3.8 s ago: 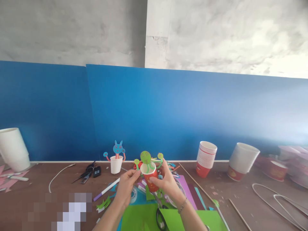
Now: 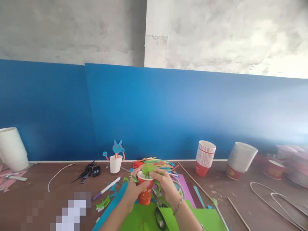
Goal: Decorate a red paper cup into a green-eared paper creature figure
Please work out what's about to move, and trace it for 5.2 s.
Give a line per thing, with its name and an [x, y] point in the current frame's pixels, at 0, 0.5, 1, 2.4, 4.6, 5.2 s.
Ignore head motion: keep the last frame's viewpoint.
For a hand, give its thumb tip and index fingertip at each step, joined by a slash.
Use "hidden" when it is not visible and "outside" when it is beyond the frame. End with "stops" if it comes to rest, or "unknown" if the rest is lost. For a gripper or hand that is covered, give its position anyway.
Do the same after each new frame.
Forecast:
red paper cup with green creature figure: [145, 189] [145, 188] [144, 185] [147, 186] [149, 178] [149, 179]
right hand: [149, 173]/[149, 172] [159, 163]/[159, 158] [146, 176]/[149, 185] [153, 177]/[151, 180] [145, 178]/[147, 176] [144, 183]/[146, 177]

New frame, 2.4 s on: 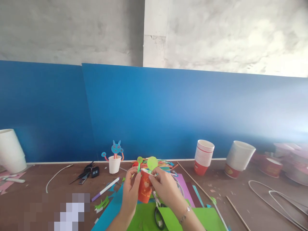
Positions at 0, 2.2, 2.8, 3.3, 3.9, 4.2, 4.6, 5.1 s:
red paper cup with green creature figure: [145, 186] [147, 178] [147, 179] [143, 180] [146, 188] [146, 186] [149, 196] [149, 196]
left hand: [139, 173]/[140, 171] [137, 168]/[138, 161] [140, 170]/[139, 169] [149, 179]/[146, 169] [153, 186]/[151, 172] [151, 185]/[152, 172] [154, 198]/[156, 183] [152, 197]/[156, 184]
right hand: [151, 177]/[150, 180] [143, 178]/[146, 176] [142, 183]/[144, 177] [150, 183]/[155, 192] [151, 178]/[147, 175] [151, 174]/[148, 175] [158, 172]/[155, 172] [156, 173]/[153, 173]

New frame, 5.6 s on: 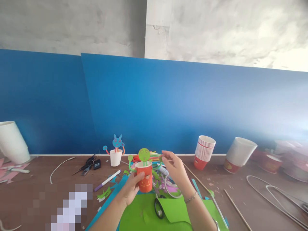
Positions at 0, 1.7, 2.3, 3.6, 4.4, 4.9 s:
red paper cup with green creature figure: [144, 177] hidden [148, 181] [147, 184] [146, 182] [146, 182]
right hand: [162, 156]/[162, 151] [142, 192]/[146, 201] [150, 179]/[149, 164] [144, 181]/[151, 168] [148, 177]/[154, 166] [156, 189]/[159, 189]

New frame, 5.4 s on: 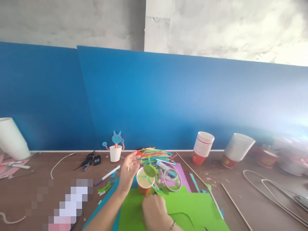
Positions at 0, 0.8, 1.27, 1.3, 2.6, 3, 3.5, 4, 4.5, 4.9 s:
red paper cup with green creature figure: [145, 182] [141, 191] [143, 165] stops
small green paper cutout: hidden hidden hidden hidden hidden [157, 170] [152, 169] [151, 168] [151, 170] [148, 166]
white tape roll: [172, 180] [172, 180] [172, 180] [172, 180] [172, 180] [172, 180] [172, 180] [172, 180] [172, 180] [167, 177]
left hand: [138, 162]/[136, 153] [143, 173]/[142, 175] [134, 160]/[134, 155] [136, 163]/[135, 158] [152, 178]/[157, 166] [155, 177]/[157, 169] [154, 171]/[153, 174] [152, 171]/[152, 173] [149, 173]/[151, 175] [147, 166]/[148, 168]
right hand: [145, 209]/[144, 212] [159, 201]/[155, 207] [156, 186]/[154, 192] [156, 185]/[154, 191] [168, 178]/[167, 179] [164, 175]/[163, 179] [157, 173]/[161, 181] [155, 171]/[159, 182] [152, 172]/[158, 181] [166, 166]/[165, 174]

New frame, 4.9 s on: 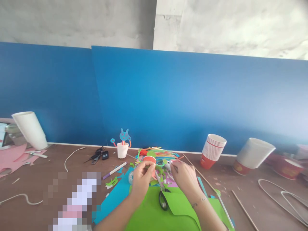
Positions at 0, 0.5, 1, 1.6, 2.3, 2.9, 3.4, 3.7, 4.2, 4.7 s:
left hand: [154, 165]/[155, 167] [158, 166]/[158, 169] [158, 169]/[158, 166] [156, 166]/[155, 159] [155, 169]/[154, 162] [157, 169]/[154, 161] [157, 169]/[154, 162] [156, 170]/[154, 162] [158, 172]/[153, 157] [158, 167]/[156, 172]
right hand: [173, 167]/[171, 175] [167, 166]/[165, 170] [164, 168]/[164, 174] [159, 168]/[159, 175] [159, 170]/[157, 175] [160, 170]/[158, 175] [159, 170]/[158, 175] [159, 170]/[157, 175] [159, 169]/[156, 169] [159, 166]/[158, 166]

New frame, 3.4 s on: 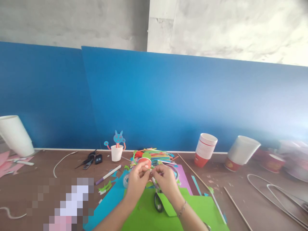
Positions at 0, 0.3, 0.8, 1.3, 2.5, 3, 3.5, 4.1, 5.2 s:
left hand: [151, 171]/[149, 163] [151, 171]/[149, 163] [152, 173]/[148, 159] [153, 168]/[150, 174] [150, 168]/[149, 175] [149, 169]/[149, 175] [150, 170]/[149, 176] [148, 166]/[147, 172] [149, 168]/[145, 175]
right hand: [154, 171]/[153, 176] [153, 171]/[151, 176] [153, 171]/[150, 171] [153, 168]/[152, 167] [154, 170]/[152, 177] [153, 170]/[153, 179] [153, 172]/[155, 180] [158, 175]/[158, 180] [172, 171]/[170, 168]

